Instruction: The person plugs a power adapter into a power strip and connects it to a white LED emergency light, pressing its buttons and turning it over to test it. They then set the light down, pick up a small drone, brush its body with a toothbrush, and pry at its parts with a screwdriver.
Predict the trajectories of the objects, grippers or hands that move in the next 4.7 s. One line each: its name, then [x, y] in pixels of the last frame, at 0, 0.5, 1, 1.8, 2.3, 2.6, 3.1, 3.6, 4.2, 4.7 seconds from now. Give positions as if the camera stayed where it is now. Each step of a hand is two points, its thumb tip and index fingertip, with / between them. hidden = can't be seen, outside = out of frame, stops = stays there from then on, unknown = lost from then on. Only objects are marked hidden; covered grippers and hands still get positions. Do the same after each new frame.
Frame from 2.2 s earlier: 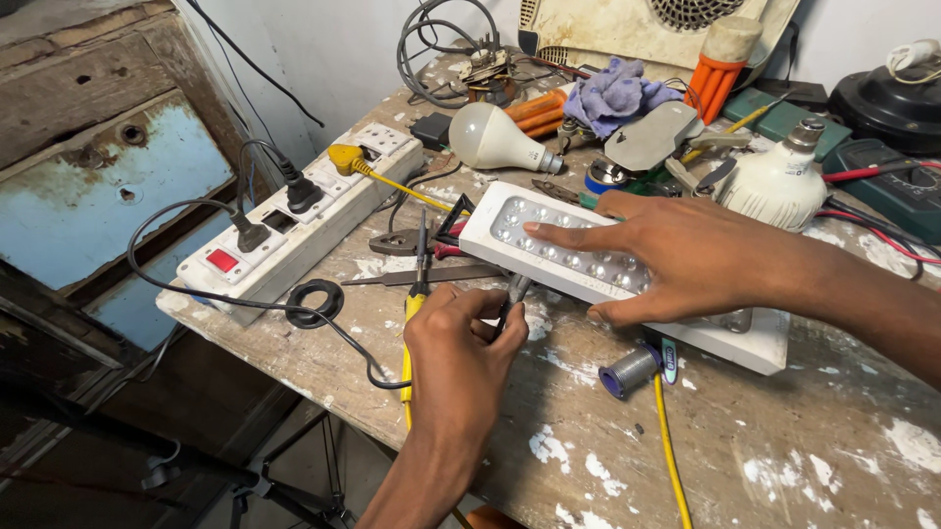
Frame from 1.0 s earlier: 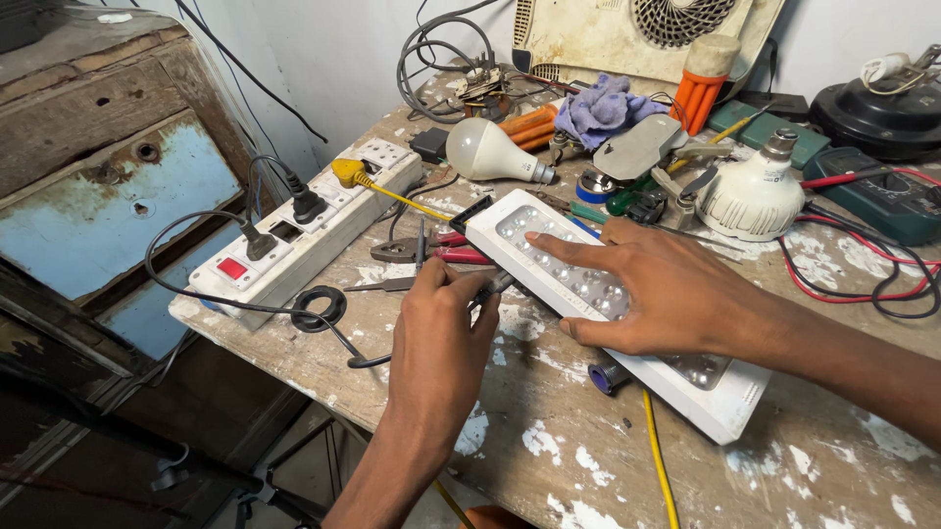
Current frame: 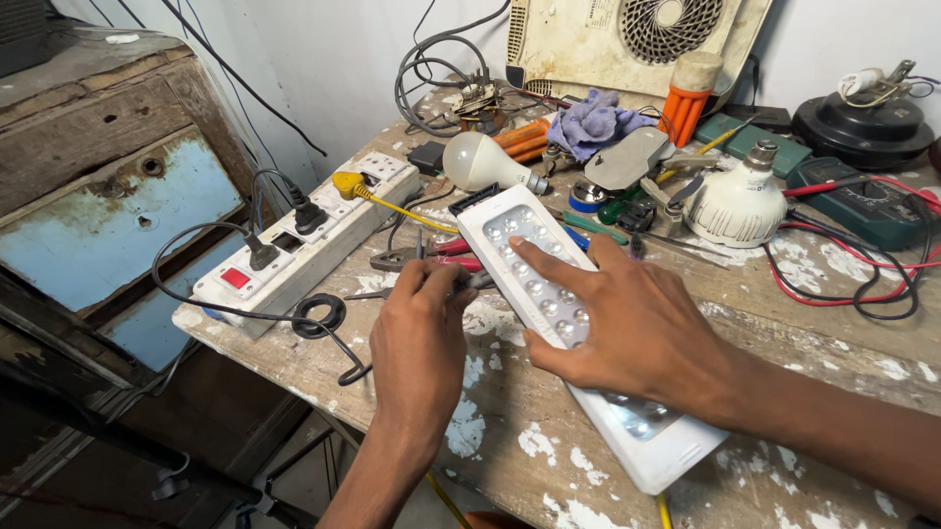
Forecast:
white LED emergency light: [576, 320] [542, 353] [556, 350] [546, 340] [557, 337] [565, 336] [568, 337] [567, 338] [566, 337] [581, 331]
left hand: [462, 295]/[456, 277] [441, 292]/[449, 274] [457, 284]/[462, 273] [455, 278]/[473, 271] [452, 274]/[463, 267] [462, 266]/[470, 261] [464, 268]/[477, 270] [480, 265]/[488, 262] [511, 213]/[508, 225] [515, 188]/[523, 223]
right hand: [527, 348]/[512, 238] [483, 349]/[501, 233] [502, 333]/[544, 244] [552, 288]/[556, 244] [566, 289]/[551, 268] [572, 286]/[558, 282] [574, 288]/[560, 286] [571, 288]/[559, 286] [564, 287]/[553, 277] [571, 281]/[568, 261]

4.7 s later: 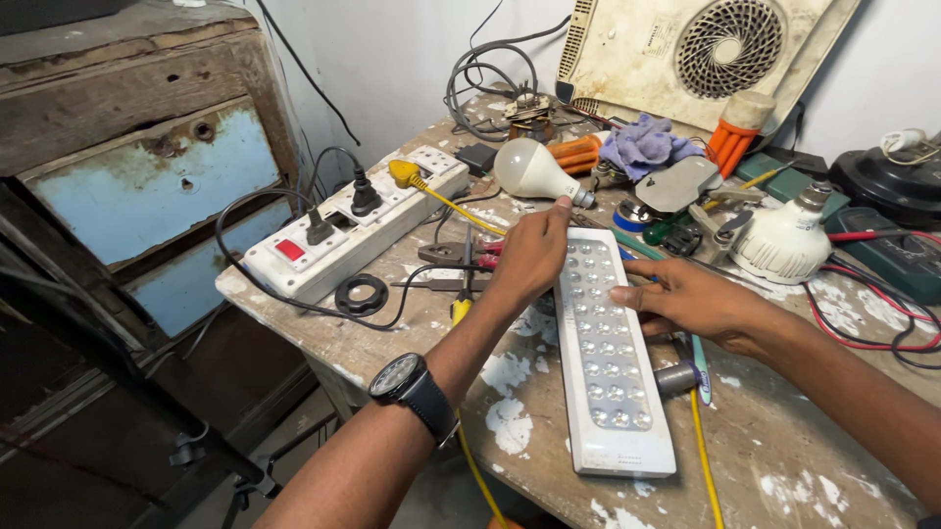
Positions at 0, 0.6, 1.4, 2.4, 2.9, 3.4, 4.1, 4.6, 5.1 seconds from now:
white LED emergency light: [610, 347] [622, 321] [647, 329] [620, 271] [617, 276] [590, 277] [588, 277] [597, 278] [556, 281]
left hand: [564, 199]/[563, 235] [557, 117]/[601, 189] [644, 96]/[652, 201] [631, 19]/[706, 116] [663, 22]/[699, 157] [527, 24]/[637, 125] [505, 42]/[607, 129] [520, 52]/[619, 132] [575, 20]/[629, 47]
right hand: [609, 297]/[602, 277] [645, 267]/[622, 240] [619, 269]/[589, 268] [630, 223]/[594, 197] [613, 236]/[596, 198] [618, 213]/[570, 194] [618, 215]/[560, 199] [619, 214]/[563, 202] [599, 228]/[576, 199]

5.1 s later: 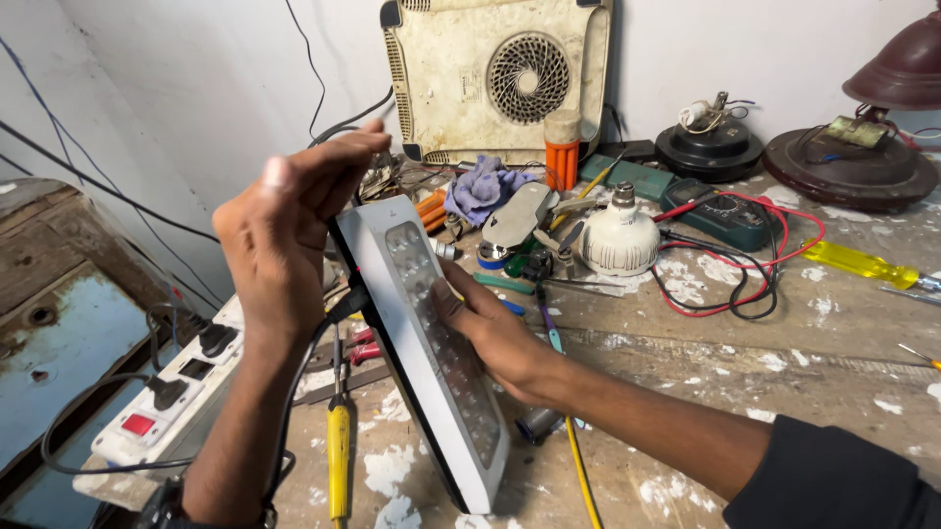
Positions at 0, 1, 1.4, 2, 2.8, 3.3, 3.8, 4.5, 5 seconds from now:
white LED emergency light: [426, 350] [467, 399] [476, 392] [478, 390] [475, 391] [476, 394] [478, 411] stops
left hand: [267, 162]/[358, 152] [412, 345]/[411, 320] [490, 406]/[431, 317] [481, 425]/[422, 303] [485, 423]/[417, 302] [485, 408]/[411, 312] [482, 405]/[415, 341] [445, 400]/[402, 357] [331, 393]/[319, 375]
right hand: [439, 292]/[426, 261] [457, 336]/[467, 308] [487, 311]/[460, 316] [500, 274]/[446, 293] [507, 271]/[446, 295] [466, 307]/[449, 319] [457, 335]/[450, 337] [458, 341]/[471, 329] [508, 335]/[510, 306]

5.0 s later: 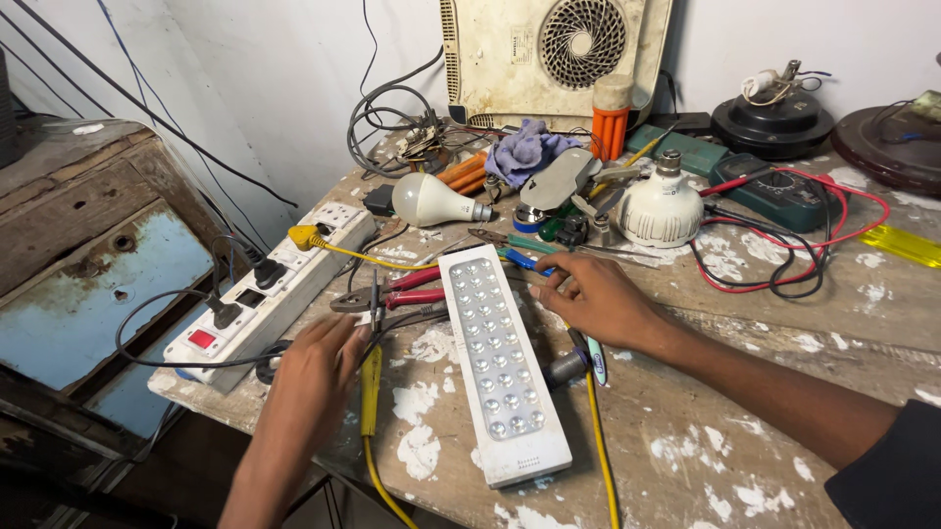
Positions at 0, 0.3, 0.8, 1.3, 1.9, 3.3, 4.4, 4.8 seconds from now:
small grey drone: [557, 179] [557, 179] [557, 179] [557, 179] [557, 179] [543, 116] [830, 260] [845, 344]
left hand: [366, 330]/[356, 315] [360, 296]/[381, 276] [416, 260]/[418, 230] [602, 331]/[590, 316] [644, 220]/[642, 190] [513, 100]/[528, 113] [775, 297]/[822, 222] [769, 372]/[821, 300]
right hand: [535, 295]/[541, 269] [535, 296]/[537, 272] [574, 292]/[570, 270] [649, 325]/[639, 309] [808, 236]/[813, 222] [695, 251]/[703, 237] [880, 261]/[846, 308] [912, 415]/[845, 406]

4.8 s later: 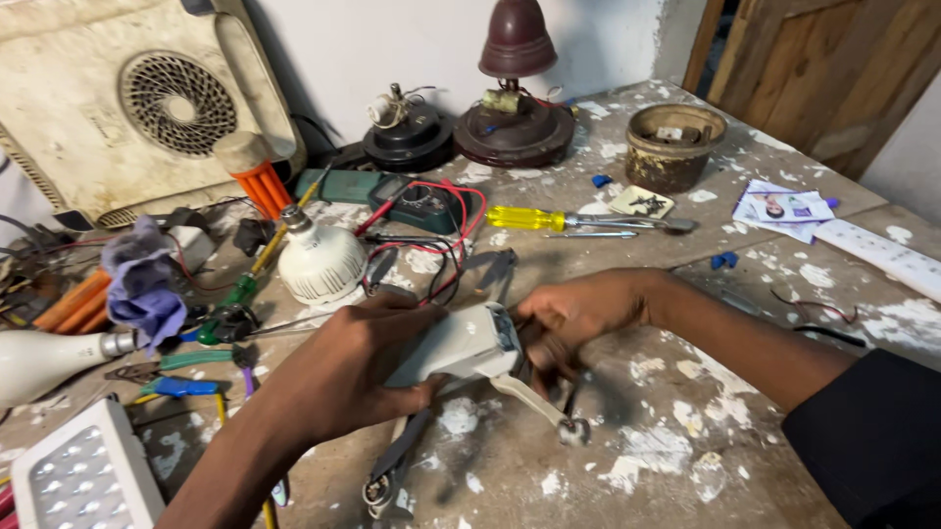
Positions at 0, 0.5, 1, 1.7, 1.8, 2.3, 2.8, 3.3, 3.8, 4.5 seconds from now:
small grey drone: [456, 347] [422, 328] [414, 352] [418, 352] [417, 354] [410, 374] [452, 378] [458, 367] [461, 362] [453, 374]
purple and mint toothbrush: [250, 385] [250, 385] [250, 385] [250, 385] [250, 385] [250, 385] [250, 385] [250, 385] [283, 431] [252, 387]
left hand: [427, 393]/[442, 307] [410, 372]/[401, 303] [418, 388]/[389, 347] [426, 388]/[385, 350] [412, 384]/[372, 332] [405, 438]/[367, 350] [442, 440]/[426, 356] [297, 456]/[281, 420] [290, 405]/[267, 389] [288, 366]/[250, 360]
right hand: [529, 374]/[509, 377] [566, 398]/[530, 397] [555, 382]/[548, 358] [544, 379]/[543, 355] [544, 376]/[539, 353] [541, 366]/[525, 333] [548, 303]/[539, 289] [535, 301]/[530, 281] [534, 304]/[530, 283] [526, 306]/[525, 293]

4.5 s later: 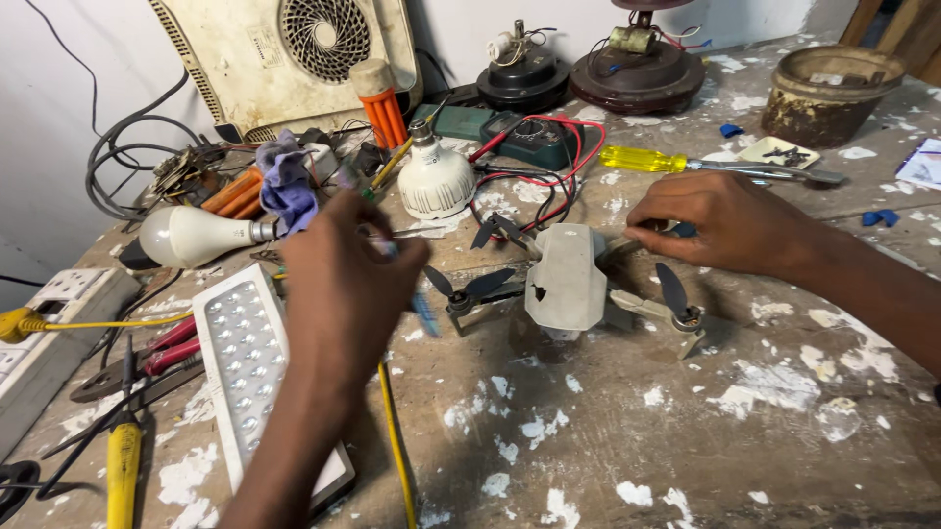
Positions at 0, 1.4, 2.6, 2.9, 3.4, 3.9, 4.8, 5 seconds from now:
small grey drone: [566, 278] [574, 277] [592, 297] [591, 302] [599, 313] [586, 323] [511, 185] [534, 185]
purple and mint toothbrush: [390, 253] [679, 4] [668, 214] [641, 262] [656, 188] [664, 197] [646, 193] [646, 193]
small orange-gold screwdriver: [782, 261] [782, 261] [782, 261] [782, 261] [782, 261] [782, 261] [759, 201] [735, 165]
left hand: [416, 247]/[385, 237] outside [554, 306]/[547, 299] [520, 321]/[520, 251] [563, 283]/[567, 247] [532, 297]/[555, 245] [513, 254]/[511, 267] [528, 245]/[538, 274]
right hand: [638, 239]/[637, 227] outside [669, 264]/[658, 238] [651, 267]/[641, 262] [673, 213]/[670, 192] [705, 196]/[682, 183] [730, 256]/[732, 243] [731, 208]/[713, 213]

